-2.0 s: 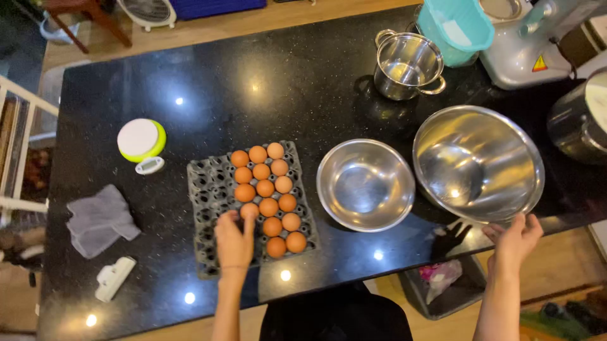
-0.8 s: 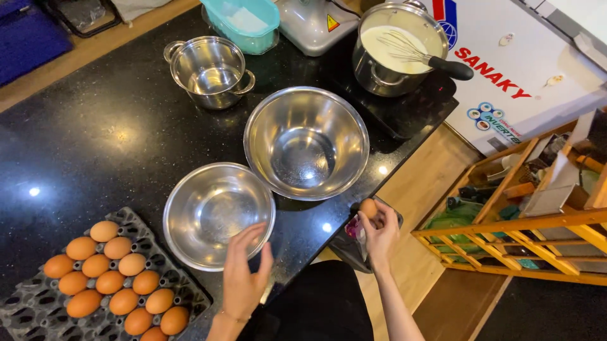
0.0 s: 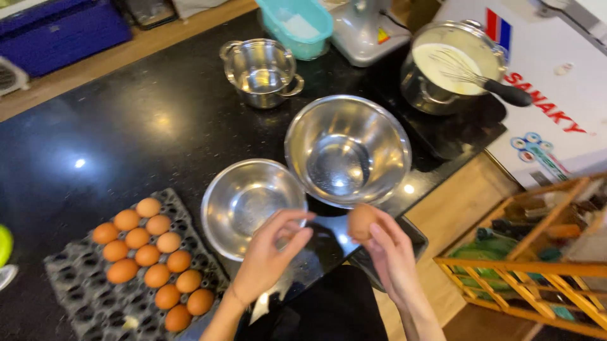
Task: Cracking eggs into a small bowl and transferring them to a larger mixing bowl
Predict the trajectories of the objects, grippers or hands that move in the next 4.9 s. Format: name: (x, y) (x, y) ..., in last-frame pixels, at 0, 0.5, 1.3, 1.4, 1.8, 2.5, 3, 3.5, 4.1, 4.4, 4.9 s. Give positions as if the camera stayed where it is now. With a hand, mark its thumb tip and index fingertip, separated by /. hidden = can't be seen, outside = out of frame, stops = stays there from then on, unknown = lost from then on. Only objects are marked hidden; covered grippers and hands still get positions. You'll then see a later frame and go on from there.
brown egg: (361, 222) (260, 198) (259, 192) (259, 192) (259, 193) (260, 192) (269, 188) (277, 198) (272, 204) (269, 205) (268, 202)
left hand: (308, 232)/(312, 218) (263, 209)/(256, 185) (260, 203)/(251, 181) (260, 204)/(251, 182) (259, 204)/(251, 183) (260, 202)/(252, 182) (272, 198)/(262, 179) (278, 211)/(271, 190) (273, 216)/(267, 193) (268, 216)/(261, 195) (269, 213)/(258, 191)
right hand: (371, 227)/(365, 208) (265, 210)/(264, 187) (262, 201)/(262, 179) (261, 201)/(262, 179) (262, 201)/(261, 180) (265, 197)/(262, 178) (275, 193)/(282, 178) (289, 206)/(292, 201) (417, 235)/(422, 231) (418, 243)/(420, 240) (383, 212)/(385, 204)

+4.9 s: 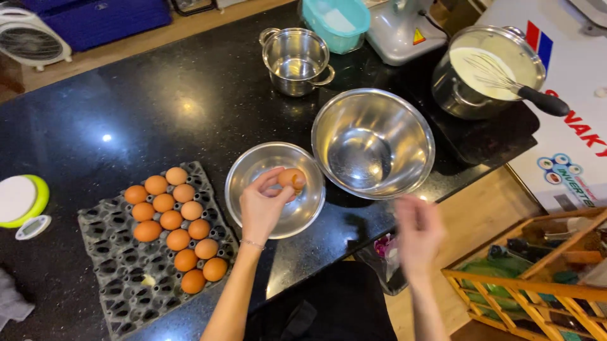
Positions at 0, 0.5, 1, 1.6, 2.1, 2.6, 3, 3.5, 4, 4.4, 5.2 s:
brown egg: (291, 180) (287, 176) (286, 174) (277, 170) (282, 172) (282, 169) (279, 172) (283, 171) (284, 172) (273, 170) (268, 165)
left hand: (291, 190)/(283, 170) (294, 184)/(280, 166) (290, 181)/(278, 164) (278, 178)/(271, 162) (289, 181)/(274, 163) (287, 177)/(275, 161) (285, 179)/(276, 163) (286, 178)/(282, 162) (281, 176)/(280, 165) (268, 170)/(269, 160) (270, 169)/(262, 156)
right hand: (402, 204)/(405, 197) (296, 177)/(298, 172) (316, 178)/(317, 176) (438, 237)/(445, 248) (291, 177)/(294, 160) (289, 169)/(286, 154) (285, 169)/(282, 156) (286, 171)/(280, 157) (290, 169)/(287, 156) (296, 160)/(295, 153) (290, 159)/(289, 152)

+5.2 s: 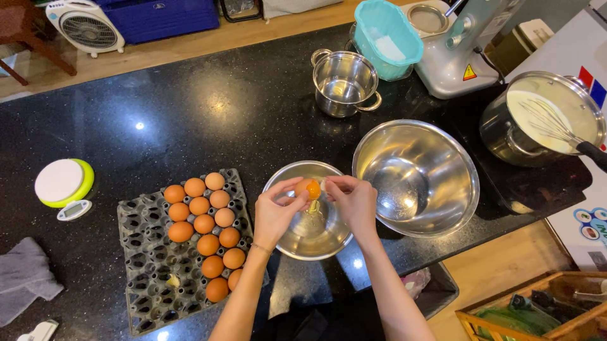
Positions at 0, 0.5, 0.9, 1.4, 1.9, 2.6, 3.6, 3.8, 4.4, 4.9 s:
brown egg: (307, 189) (306, 184) (308, 184) (299, 184) (283, 187) (303, 186) (286, 178) (291, 192) (298, 201) (311, 189)
left hand: (309, 194)/(302, 178) (312, 190)/(302, 171) (315, 193)/(303, 171) (308, 193)/(294, 171) (289, 194)/(276, 175) (315, 198)/(294, 181) (293, 191)/(278, 170) (299, 200)/(286, 182) (306, 210)/(293, 194) (318, 193)/(310, 178)
right hand: (328, 185)/(327, 178) (318, 185)/(316, 179) (320, 184)/(317, 179) (320, 184)/(317, 178) (322, 182)/(319, 176) (324, 176)/(322, 170) (331, 194)/(328, 190) (329, 201)/(328, 196) (329, 205)/(326, 202) (337, 195)/(339, 190)

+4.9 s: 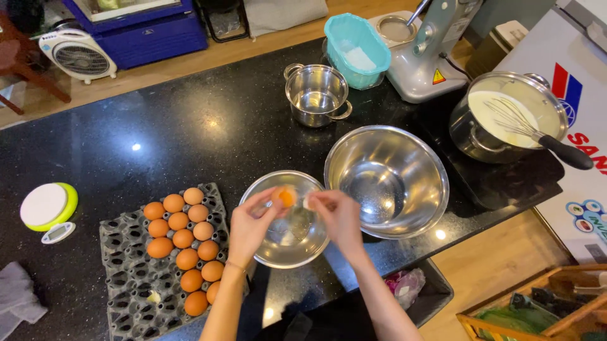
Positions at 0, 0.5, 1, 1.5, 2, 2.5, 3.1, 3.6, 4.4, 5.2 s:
brown egg: (284, 197) (377, 185) (395, 182) (436, 148) (494, 238) (390, 307) (390, 307) (390, 307) hidden hidden
brown egg: (159, 247) (159, 247) (159, 247) (159, 247) (159, 247) (159, 247) (159, 247) (290, 272) (413, 268) (281, 201)
left hand: (284, 200)/(278, 186) (380, 194)/(381, 175) (392, 185)/(379, 178) (368, 190)/(358, 170) (159, 270)/(154, 262) (162, 266)/(159, 259) (172, 242)/(149, 249) (287, 296)/(289, 256) (250, 237)/(248, 224) (283, 215)/(282, 186)
right hand: (308, 201)/(310, 196) (421, 189)/(423, 188) (401, 176)/(403, 169) (445, 140)/(447, 133) (504, 240)/(510, 228) (474, 285)/(480, 278) (324, 237)/(320, 225) (305, 255)/(291, 263) (402, 269)/(422, 267) (283, 213)/(286, 193)

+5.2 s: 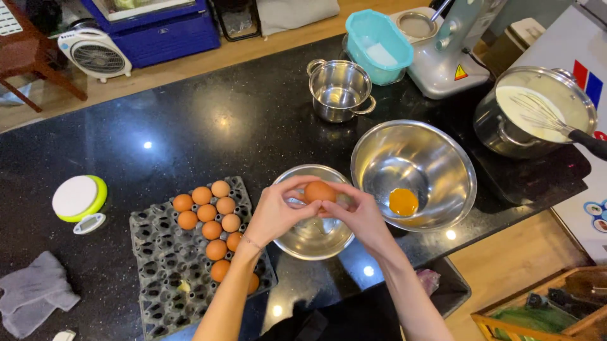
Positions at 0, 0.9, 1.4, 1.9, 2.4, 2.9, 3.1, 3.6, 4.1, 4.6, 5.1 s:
brown egg: (320, 192) (310, 191) (309, 190) (311, 185) (287, 184) (299, 188) (302, 188) (294, 187) (296, 190) (292, 190) (298, 185)
left hand: (323, 206)/(321, 178) (313, 201)/(305, 179) (313, 199)/(303, 178) (308, 195)/(300, 171) (294, 191)/(282, 174) (310, 201)/(296, 172) (311, 201)/(298, 173) (303, 200)/(287, 174) (301, 203)/(290, 175) (302, 201)/(290, 174) (307, 199)/(294, 169)
right hand: (321, 205)/(321, 185) (311, 200)/(313, 179) (311, 198)/(313, 176) (320, 193)/(318, 165) (323, 196)/(325, 172) (323, 193)/(326, 163) (321, 194)/(319, 167) (332, 203)/(324, 180) (317, 200)/(312, 172) (323, 196)/(324, 168) (321, 194)/(323, 164)

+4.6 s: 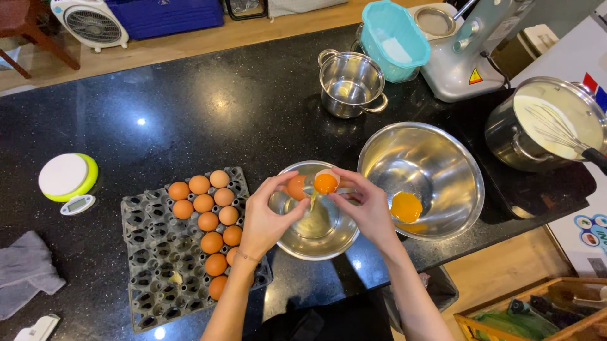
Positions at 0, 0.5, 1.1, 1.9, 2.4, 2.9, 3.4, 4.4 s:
brown egg: (297, 187) (304, 182) (309, 183) (302, 183) (291, 185) (284, 202) (318, 206) (407, 316)
left hand: (309, 201)/(297, 171) (315, 200)/(302, 166) (316, 201)/(302, 170) (310, 200)/(299, 170) (306, 198)/(292, 171) (294, 215)/(282, 194) (328, 223)/(309, 199) (181, 204)/(166, 211)
right hand: (329, 196)/(333, 167) (328, 195)/(333, 163) (332, 197)/(329, 170) (323, 200)/(328, 171) (330, 199)/(339, 172) (395, 194)/(410, 173) (365, 206)/(382, 182) (471, 293)/(475, 279)

